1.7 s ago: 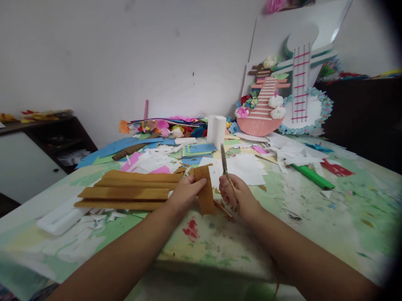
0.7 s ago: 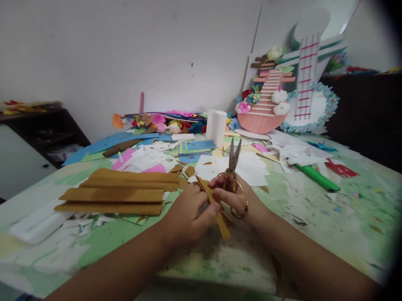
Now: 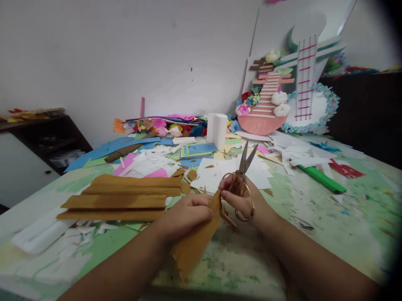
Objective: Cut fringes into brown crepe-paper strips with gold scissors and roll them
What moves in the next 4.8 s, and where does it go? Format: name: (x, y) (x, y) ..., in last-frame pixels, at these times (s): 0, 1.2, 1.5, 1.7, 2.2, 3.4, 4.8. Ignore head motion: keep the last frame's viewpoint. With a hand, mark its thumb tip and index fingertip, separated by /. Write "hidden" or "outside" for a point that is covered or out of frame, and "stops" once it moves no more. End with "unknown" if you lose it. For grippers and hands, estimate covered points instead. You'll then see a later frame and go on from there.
gold scissors: (241, 176) (244, 177) (241, 179) (227, 184) (218, 196) stops
brown crepe-paper strip: (198, 236) (195, 183) (189, 179) (185, 171) (173, 172) (173, 169) (179, 171)
left hand: (212, 216)/(217, 223) (222, 196)/(224, 184) (216, 188)/(219, 184) (209, 184)/(210, 183) (203, 183)/(202, 174) (201, 182)/(200, 178) (207, 187)/(208, 185)
right hand: (221, 193)/(226, 185) (224, 185)/(231, 185) (219, 189)/(225, 189) (217, 194)/(225, 196) (208, 207)/(222, 206) stops

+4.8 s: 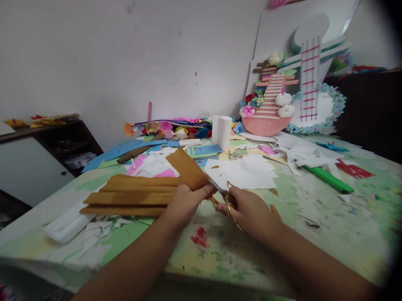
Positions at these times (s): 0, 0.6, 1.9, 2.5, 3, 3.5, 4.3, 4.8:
brown crepe-paper strip: (188, 170) (188, 169) (197, 173) (196, 175) (197, 176) (196, 176) (207, 182) (206, 185)
left hand: (214, 185)/(214, 183) (213, 185)/(213, 187) (219, 191)/(218, 193) (219, 190)/(219, 194) (219, 191)/(220, 186) (218, 193)/(220, 186) (227, 203)/(229, 200) (228, 205)/(230, 202)

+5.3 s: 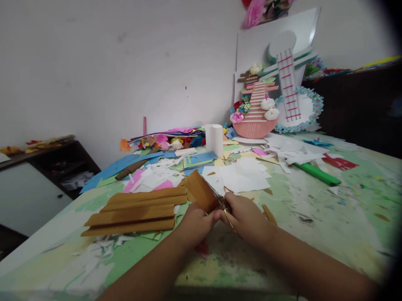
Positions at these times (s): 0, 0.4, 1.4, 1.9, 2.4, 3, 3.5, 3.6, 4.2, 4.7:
gold scissors: (221, 202) (222, 200) (225, 195) (225, 195) (228, 191) (239, 181) (228, 194) (227, 199) (225, 195) (224, 194)
brown crepe-paper strip: (202, 192) (206, 194) (209, 193) (212, 196) (212, 195) (213, 202) (217, 236) (211, 233) (204, 221) (199, 206)
left hand: (222, 213)/(222, 210) (225, 212)/(227, 214) (229, 213)/(231, 209) (229, 218)/(235, 211) (229, 218)/(232, 214) (211, 205)/(220, 195) (216, 211)/(223, 198) (218, 211)/(221, 191) (214, 198)/(218, 199) (199, 186)/(201, 182)
right hand: (216, 210)/(226, 211) (215, 211)/(227, 209) (216, 205)/(226, 205) (217, 203)/(229, 206) (221, 200)/(233, 205) (228, 187)/(225, 190) (217, 215)/(220, 201) (219, 213)/(219, 202) (224, 202)/(226, 200) (225, 206)/(230, 194)

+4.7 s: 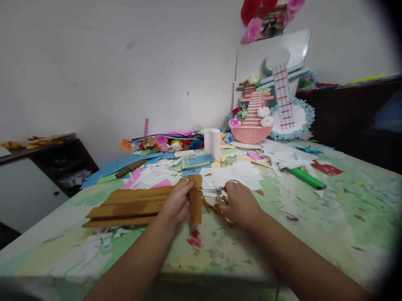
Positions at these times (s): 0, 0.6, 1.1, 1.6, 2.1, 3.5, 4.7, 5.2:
gold scissors: (219, 193) (221, 191) (222, 192) (219, 192) (220, 191) (232, 179) hidden (225, 216)
brown crepe-paper strip: (195, 202) (201, 205) (199, 209) (202, 214) (208, 220) (207, 223) stops
small brown crepe-paper piece: hidden (195, 181) (199, 182) (198, 186) (206, 191) (216, 193) (205, 202) (210, 195)
left hand: (196, 184)/(198, 181) (197, 184)/(198, 183) (201, 186)/(203, 188) (202, 188)/(204, 189) (212, 196)/(212, 197) (217, 202)/(218, 200) (210, 192)/(209, 196) (211, 193)/(210, 197)
right hand: (220, 204)/(225, 193) (221, 198)/(227, 190) (220, 199)/(227, 191) (219, 200)/(225, 194) (220, 199)/(226, 191) (220, 191)/(225, 189) (213, 206)/(205, 195) (217, 193)/(216, 201)

